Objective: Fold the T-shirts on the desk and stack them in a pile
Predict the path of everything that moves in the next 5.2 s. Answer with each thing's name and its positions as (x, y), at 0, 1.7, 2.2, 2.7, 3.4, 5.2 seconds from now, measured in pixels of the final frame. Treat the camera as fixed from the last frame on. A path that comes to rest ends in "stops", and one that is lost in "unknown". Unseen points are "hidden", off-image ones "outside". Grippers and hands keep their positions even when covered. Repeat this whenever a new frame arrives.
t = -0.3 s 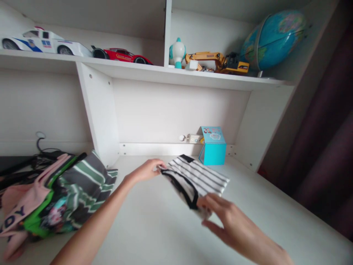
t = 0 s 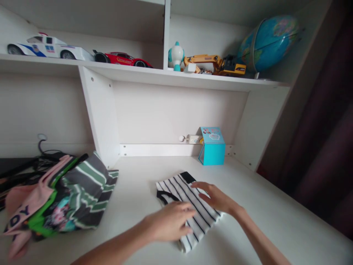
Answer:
white T-shirt with black stripes: (189, 208) hidden (281, 219) stops
green and gray striped T-shirt: (89, 190) (89, 190) (89, 190) (92, 196) (159, 165) (183, 141)

